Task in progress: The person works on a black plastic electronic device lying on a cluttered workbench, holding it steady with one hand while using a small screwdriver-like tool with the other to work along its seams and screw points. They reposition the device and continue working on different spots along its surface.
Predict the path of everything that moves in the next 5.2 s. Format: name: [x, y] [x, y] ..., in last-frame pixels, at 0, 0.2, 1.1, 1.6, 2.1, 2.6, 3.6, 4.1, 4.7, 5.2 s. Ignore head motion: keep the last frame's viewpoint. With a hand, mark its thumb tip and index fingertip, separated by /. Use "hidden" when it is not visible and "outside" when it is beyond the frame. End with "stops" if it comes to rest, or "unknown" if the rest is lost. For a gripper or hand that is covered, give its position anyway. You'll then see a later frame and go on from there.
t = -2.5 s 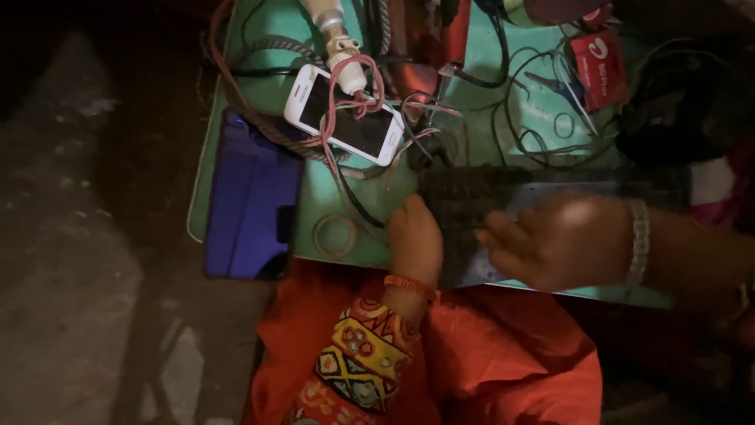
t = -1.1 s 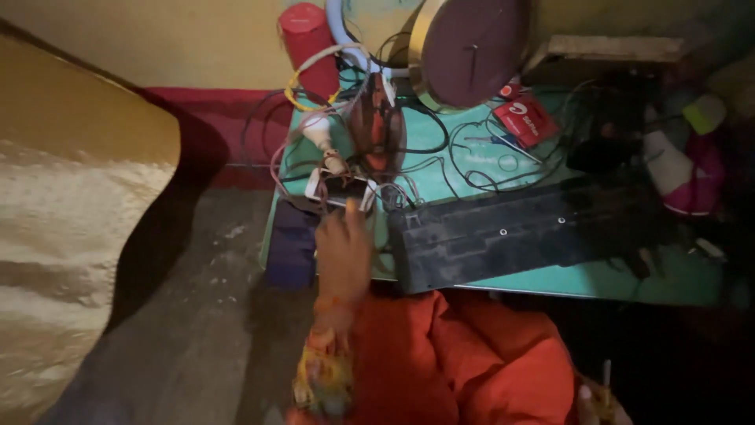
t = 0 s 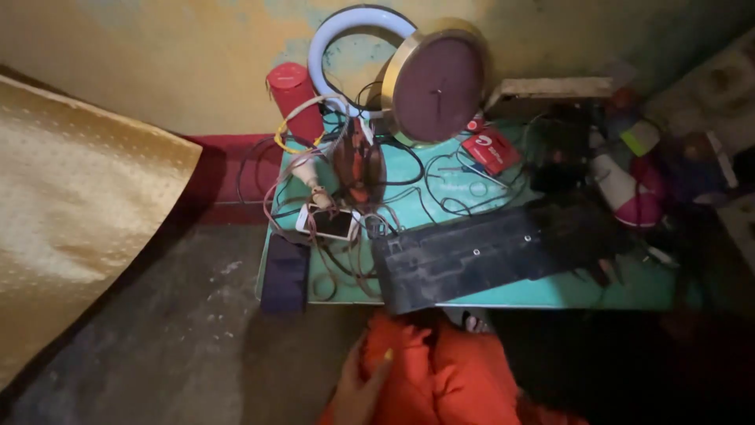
black plastic keyboard: [501, 248] [501, 248] [466, 261] [465, 252] [452, 241] [429, 233] [410, 223] [417, 223] [416, 209] [414, 215]
yellow-handled screwdriver: hidden hidden [532, 246] [529, 227] [527, 236] [449, 262] [431, 270] [395, 247] [369, 237] [370, 236]
left hand: [385, 350]/[360, 332] [360, 294]/[346, 275] [348, 250]/[345, 275] [339, 245]/[350, 274] [331, 212]/[352, 215] [347, 203]/[373, 203] [341, 205]/[366, 199] [342, 207]/[367, 199] [343, 211]/[365, 202] [350, 215]/[371, 207]
right hand: [572, 350]/[569, 339] [628, 318]/[624, 324] [542, 253]/[550, 250] [548, 233]/[545, 239] [549, 239]/[541, 243] [462, 258]/[467, 246] [445, 281]/[439, 270] [398, 253]/[403, 249] [367, 234]/[377, 240] [367, 232]/[376, 241]

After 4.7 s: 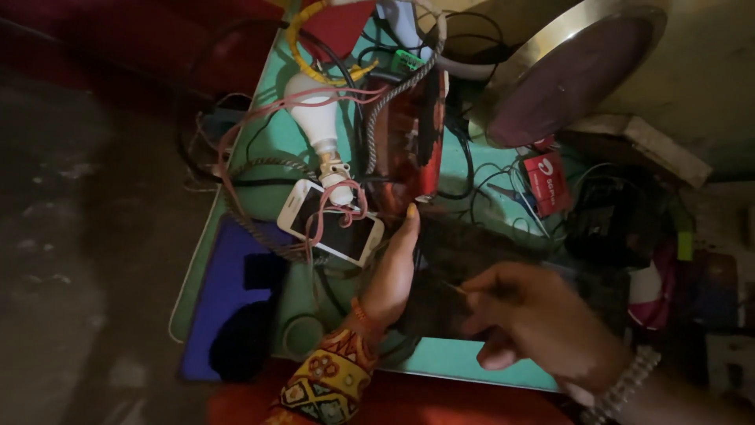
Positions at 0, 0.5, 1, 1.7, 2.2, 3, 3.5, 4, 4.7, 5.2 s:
black plastic keyboard: [525, 257] [501, 253] [498, 251] [506, 252] [518, 265] [526, 275] [523, 268] [471, 259] [513, 264] [507, 255]
yellow-handled screwdriver: [465, 293] [461, 287] [462, 283] [461, 289] [464, 288] [482, 300] [470, 293] [466, 283] [471, 283] [476, 278]
left hand: [407, 216]/[428, 203] [407, 220]/[422, 206] [409, 216]/[427, 206] [417, 218]/[426, 213] [418, 220]/[424, 213] [414, 210]/[446, 214] [413, 210]/[446, 210] [415, 221]/[422, 208] [415, 214]/[429, 204] [412, 214]/[423, 200]
right hand: [474, 296]/[470, 296] [467, 285]/[466, 295] [465, 280]/[465, 299] [460, 293]/[460, 299] [501, 311]/[467, 281] [497, 306]/[488, 300] [483, 301]/[475, 295] [469, 290]/[471, 298] [491, 303]/[465, 279] [505, 315]/[494, 299]

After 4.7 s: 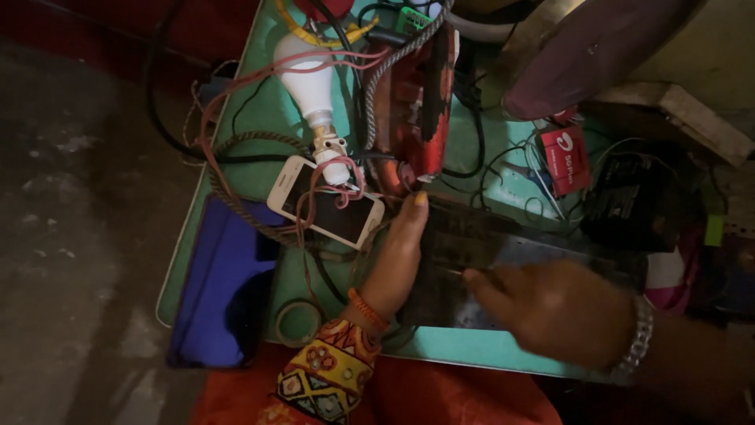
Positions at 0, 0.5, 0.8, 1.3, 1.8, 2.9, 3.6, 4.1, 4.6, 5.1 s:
black plastic keyboard: [525, 256] [518, 245] [564, 273] [572, 282] [561, 282] [480, 247] [490, 243] [485, 251] [532, 250] [545, 272]
yellow-handled screwdriver: [477, 276] [483, 273] [544, 286] [492, 304] [494, 298] [483, 276] [483, 275] [483, 276] [479, 276] [486, 287]
left hand: [416, 199]/[433, 186] [413, 198]/[427, 182] [419, 189]/[461, 199] [426, 189]/[471, 197] [421, 190]/[466, 198] [415, 191]/[450, 185] [417, 199]/[433, 178] [420, 199]/[441, 184] [415, 201]/[431, 184] [408, 189]/[456, 190]
right hand: [497, 299]/[470, 272] [513, 316]/[501, 298] [549, 308]/[551, 287] [512, 328]/[505, 306] [511, 326]/[503, 298] [487, 277]/[486, 283] [484, 279]/[486, 283] [486, 288]/[485, 282] [488, 295]/[481, 284] [511, 318]/[485, 289]

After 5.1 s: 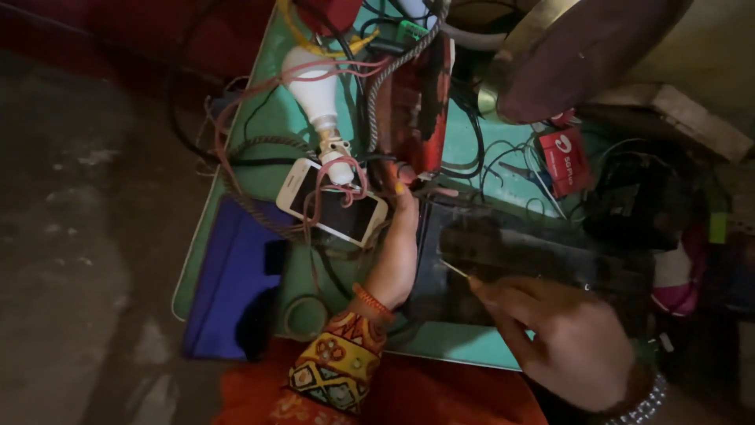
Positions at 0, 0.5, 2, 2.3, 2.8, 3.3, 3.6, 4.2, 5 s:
black plastic keyboard: [537, 266] [539, 260] [491, 240] [535, 243] [543, 270] [574, 263] [578, 262] [562, 263] [559, 247]
yellow-handled screwdriver: [475, 281] [490, 284] [477, 271] [474, 272] [490, 286] [491, 297] [492, 303] [482, 287] [480, 266]
left hand: [399, 186]/[447, 187] [400, 182]/[458, 191] [416, 200]/[426, 179] [412, 200]/[423, 181] [397, 187]/[419, 173] [413, 171]/[465, 183] [420, 173]/[471, 186] [410, 178]/[465, 190] [403, 188]/[428, 181]
right hand: [501, 312]/[474, 283] [511, 303]/[500, 283] [471, 279]/[476, 278] [478, 290]/[473, 275] [516, 326]/[505, 292] unknown

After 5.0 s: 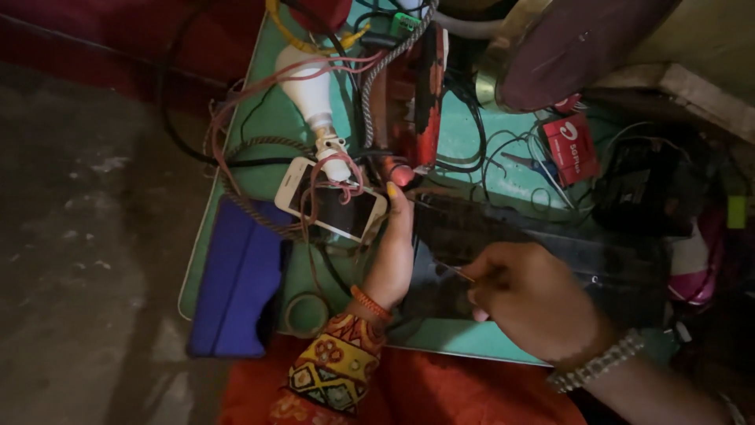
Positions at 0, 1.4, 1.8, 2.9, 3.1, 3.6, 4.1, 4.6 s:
black plastic keyboard: [554, 254] [536, 264] [533, 263] [550, 247] [552, 247] [531, 251] [528, 232] [553, 270]
yellow-handled screwdriver: [467, 277] [483, 293] [475, 289] [452, 269] [460, 270] [453, 269] [465, 264] [523, 322]
left hand: [388, 196]/[415, 188] [376, 182]/[440, 192] [377, 182]/[441, 192] [383, 198]/[402, 177] [391, 191]/[413, 175] [383, 196]/[405, 181] [388, 193]/[420, 187] [393, 184]/[451, 196]
right hand: [468, 290]/[465, 286] [506, 302]/[491, 287] [482, 304]/[472, 285] [455, 279]/[455, 273] [462, 281]/[464, 281] [467, 290]/[454, 277] [495, 283]/[486, 265] [520, 336]/[525, 312]

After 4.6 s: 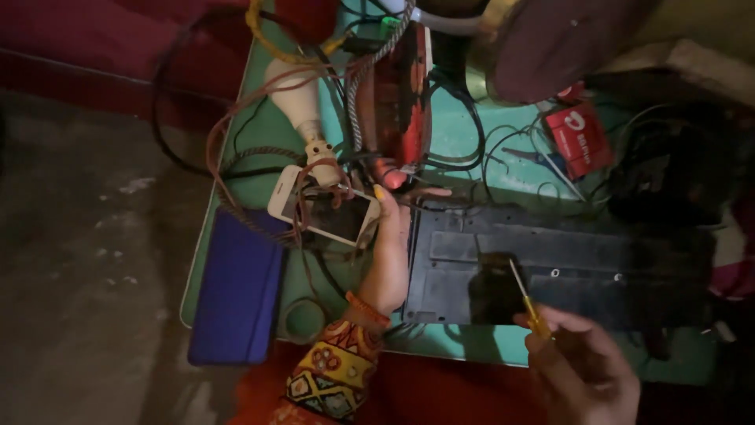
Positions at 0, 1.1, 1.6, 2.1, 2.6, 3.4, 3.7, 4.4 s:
black plastic keyboard: [557, 268] [544, 239] [562, 233] [531, 224] [563, 210] [573, 202] [585, 201] [544, 222]
yellow-handled screwdriver: [538, 325] [669, 352] [709, 307] [670, 301] [688, 300] [721, 300] [709, 300] [677, 303]
left hand: [377, 190]/[443, 196] [349, 175]/[368, 156] [413, 157]/[392, 162] [624, 270]/[650, 180] [635, 297]/[634, 178] [681, 292]/[653, 175] [681, 292]/[678, 180] [668, 300]/[682, 194]
right hand: [536, 341]/[541, 314] [649, 335]/[652, 329] [686, 293]/[680, 280] [673, 291]/[666, 282] [698, 281]/[667, 278] [696, 290]/[697, 306] [684, 290]/[687, 309] [657, 296]/[652, 299]

